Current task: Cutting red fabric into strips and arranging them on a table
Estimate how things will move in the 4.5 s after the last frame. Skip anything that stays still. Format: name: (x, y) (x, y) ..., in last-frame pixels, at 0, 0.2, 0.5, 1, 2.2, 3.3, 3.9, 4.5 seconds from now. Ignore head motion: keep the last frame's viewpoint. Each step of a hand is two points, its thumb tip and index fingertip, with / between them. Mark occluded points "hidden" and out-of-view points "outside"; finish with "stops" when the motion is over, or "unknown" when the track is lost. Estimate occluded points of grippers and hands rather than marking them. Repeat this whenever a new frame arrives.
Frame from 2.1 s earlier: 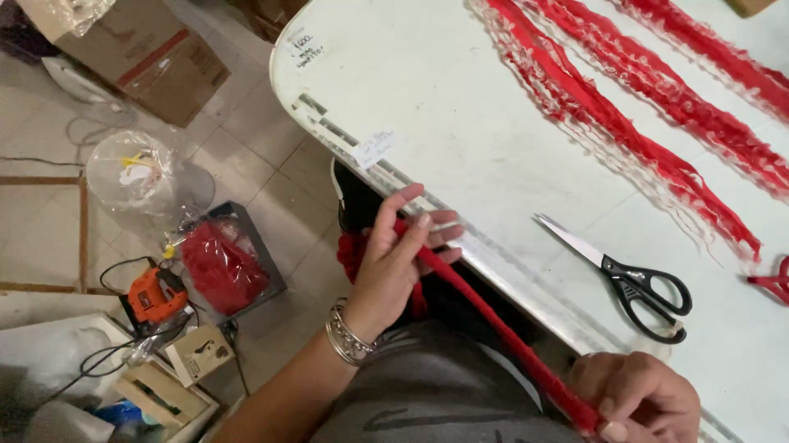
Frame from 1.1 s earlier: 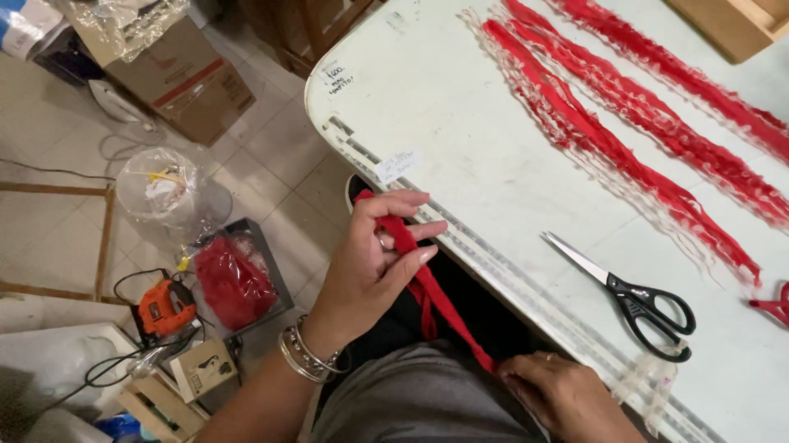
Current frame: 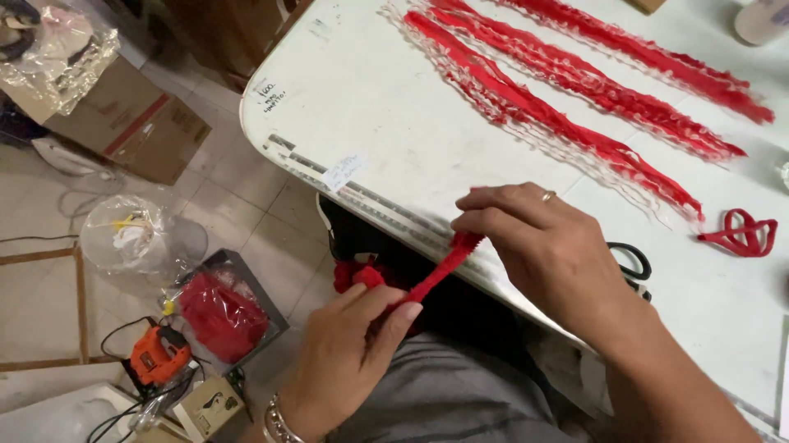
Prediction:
long red fabric strip: (438, 273) (446, 239) (438, 232) (460, 213) (433, 246) (432, 245) (458, 246) (461, 253)
black-handled scissors: (629, 265) (629, 265) (629, 265) (629, 265) (629, 265) (569, 246) (509, 300) (477, 310)
left hand: (411, 308)/(411, 309) (434, 286)/(423, 276) (442, 279)/(413, 254) (437, 238)/(444, 212) (423, 256)/(427, 212) (441, 277)/(430, 205) (465, 287)/(454, 206) (467, 288)/(462, 212)
right hand: (488, 223)/(459, 225) (477, 183)/(454, 186) (458, 175)/(440, 186) (515, 169)/(463, 183) (436, 317)/(451, 251) (605, 291)/(595, 243) (509, 367)/(483, 293) (478, 361)/(456, 307)

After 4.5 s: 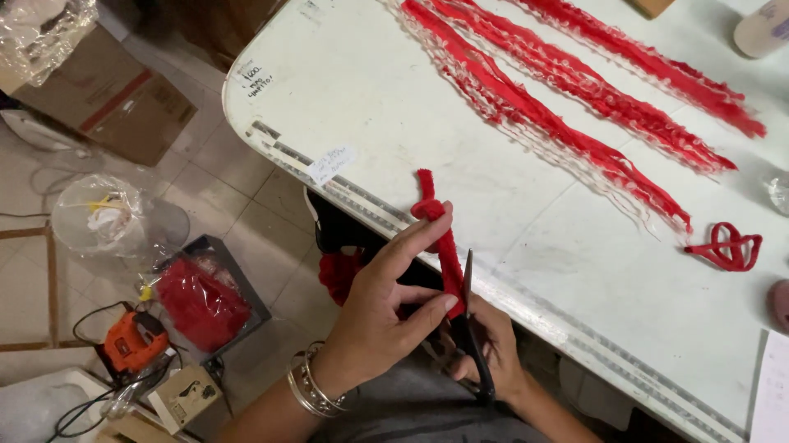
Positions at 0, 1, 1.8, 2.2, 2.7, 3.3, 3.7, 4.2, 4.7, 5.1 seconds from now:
long red fabric strip: (449, 261) (441, 261) (435, 252) (440, 257) (438, 262) (438, 263) (438, 262) (429, 261) stops
black-handled scissors: (464, 326) (457, 323) (454, 317) (462, 327) (459, 323) (460, 321) (470, 316) (491, 296) (448, 311) (452, 321)
left hand: (453, 298)/(453, 217) (448, 300)/(445, 216) (438, 279)/(433, 215) (444, 291)/(441, 216) (445, 294)/(438, 218) (444, 293)/(440, 215) (444, 296)/(438, 216) (441, 293)/(427, 225) (432, 286)/(420, 222) (435, 288)/(423, 224)
right hand: (461, 373)/(441, 312) (445, 361)/(441, 319) (438, 352)/(445, 335) (454, 369)/(440, 324) (440, 354)/(441, 326) (437, 343)/(443, 328) (462, 352)/(445, 335) (444, 315)/(464, 306) (433, 350)/(424, 315) (439, 363)/(427, 323)

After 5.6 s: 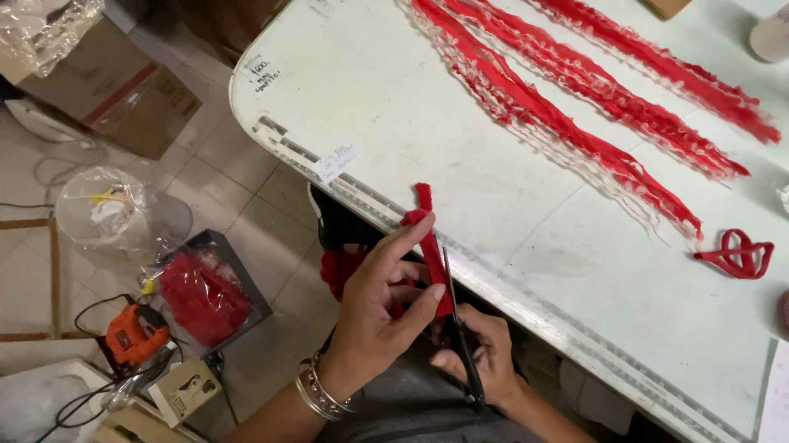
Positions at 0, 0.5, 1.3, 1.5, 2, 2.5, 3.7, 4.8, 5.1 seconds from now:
long red fabric strip: (434, 262) (435, 266) (409, 278) (404, 273) (393, 266) (401, 265) (392, 242) (393, 253) (411, 259)
black-handled scissors: (456, 322) (497, 306) (468, 329) (464, 333) (456, 334) (453, 340) (467, 338) (464, 314) (469, 293)
left hand: (439, 289)/(428, 220) (441, 294)/(429, 226) (388, 244)/(374, 191) (385, 240)/(376, 190) (366, 223)/(342, 175) (382, 241)/(379, 194) (402, 271)/(377, 214) (397, 268)/(395, 243) (408, 281)/(412, 233)
right hand: (434, 356)/(434, 331) (456, 337)/(467, 312) (430, 354)/(448, 346) (428, 357)/(443, 350) (424, 360)/(439, 353) (423, 361)/(439, 354) (455, 380)/(438, 337) (449, 361)/(438, 313) (426, 321)/(447, 295)

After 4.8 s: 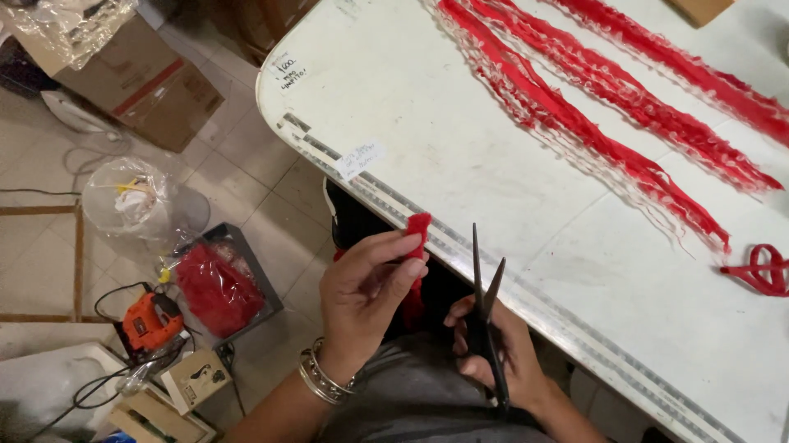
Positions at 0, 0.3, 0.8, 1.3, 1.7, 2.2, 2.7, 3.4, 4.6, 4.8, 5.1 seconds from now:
long red fabric strip: (415, 252) (434, 258) (435, 265) (439, 268) (444, 273) (443, 273) (443, 273) (452, 280) (479, 291) stops
black-handled scissors: (482, 316) (488, 296) (480, 304) (458, 339) (463, 339) (463, 337) (462, 340) (473, 320) (482, 306) stops
left hand: (418, 267)/(418, 242) (430, 280)/(436, 232) (435, 287)/(426, 227) (442, 294)/(430, 228) (445, 298)/(436, 232) (445, 298)/(435, 233) (445, 298)/(437, 234) (456, 312)/(450, 240) (478, 331)/(478, 260) stops
right hand: (467, 363)/(455, 314) (443, 322)/(465, 297) (437, 325)/(462, 313) (449, 385)/(433, 338) (454, 384)/(440, 345) (446, 379)/(440, 343) (440, 372)/(439, 332) (461, 368)/(443, 297) (460, 346)/(452, 290) stops

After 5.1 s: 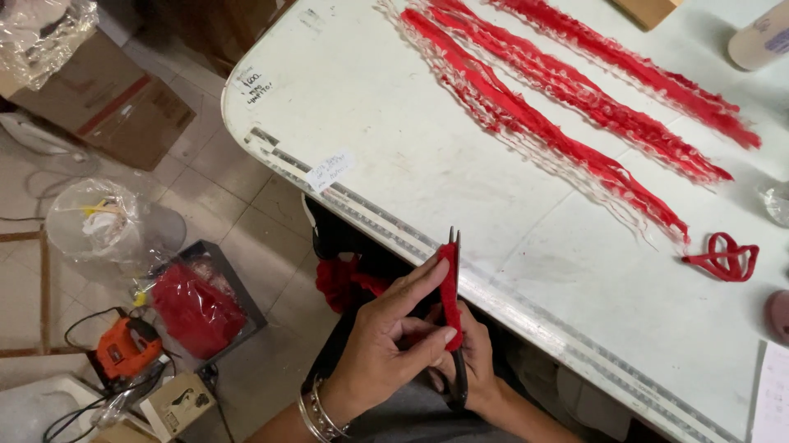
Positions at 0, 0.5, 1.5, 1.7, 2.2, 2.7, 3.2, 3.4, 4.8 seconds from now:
long red fabric strip: (449, 295) (450, 299) (450, 303) (449, 303) (426, 331) (331, 318) (297, 308) (314, 325) (364, 239)
black-handled scissors: (456, 310) (457, 310) (460, 311) (460, 313) (468, 327) (521, 293) (542, 255) stops
left hand: (450, 332)/(448, 264) (451, 335)/(448, 268) (447, 332)/(454, 275) (447, 334)/(453, 274) (415, 320)/(413, 256) (329, 325)/(320, 287) (299, 315)/(284, 282) (316, 333)/(311, 302) (152, 208)/(157, 227)
right hand: (434, 350)/(424, 299) (438, 354)/(428, 306) (438, 355)/(429, 305) (436, 357)/(426, 307) (452, 365)/(446, 338) (538, 335)/(537, 288) (460, 317)/(460, 267) (409, 350)/(398, 305) (592, 270)/(580, 258)

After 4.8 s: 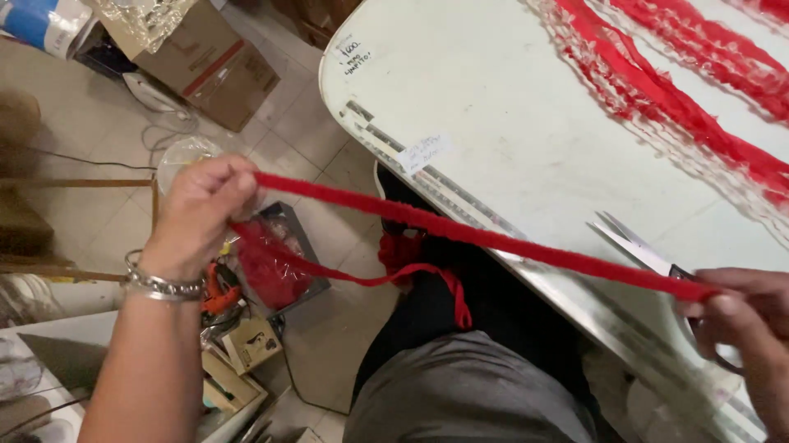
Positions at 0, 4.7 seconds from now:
long red fabric strip: (456, 230) (519, 217)
left hand: (257, 181)/(260, 201) (350, 85)/(352, 79)

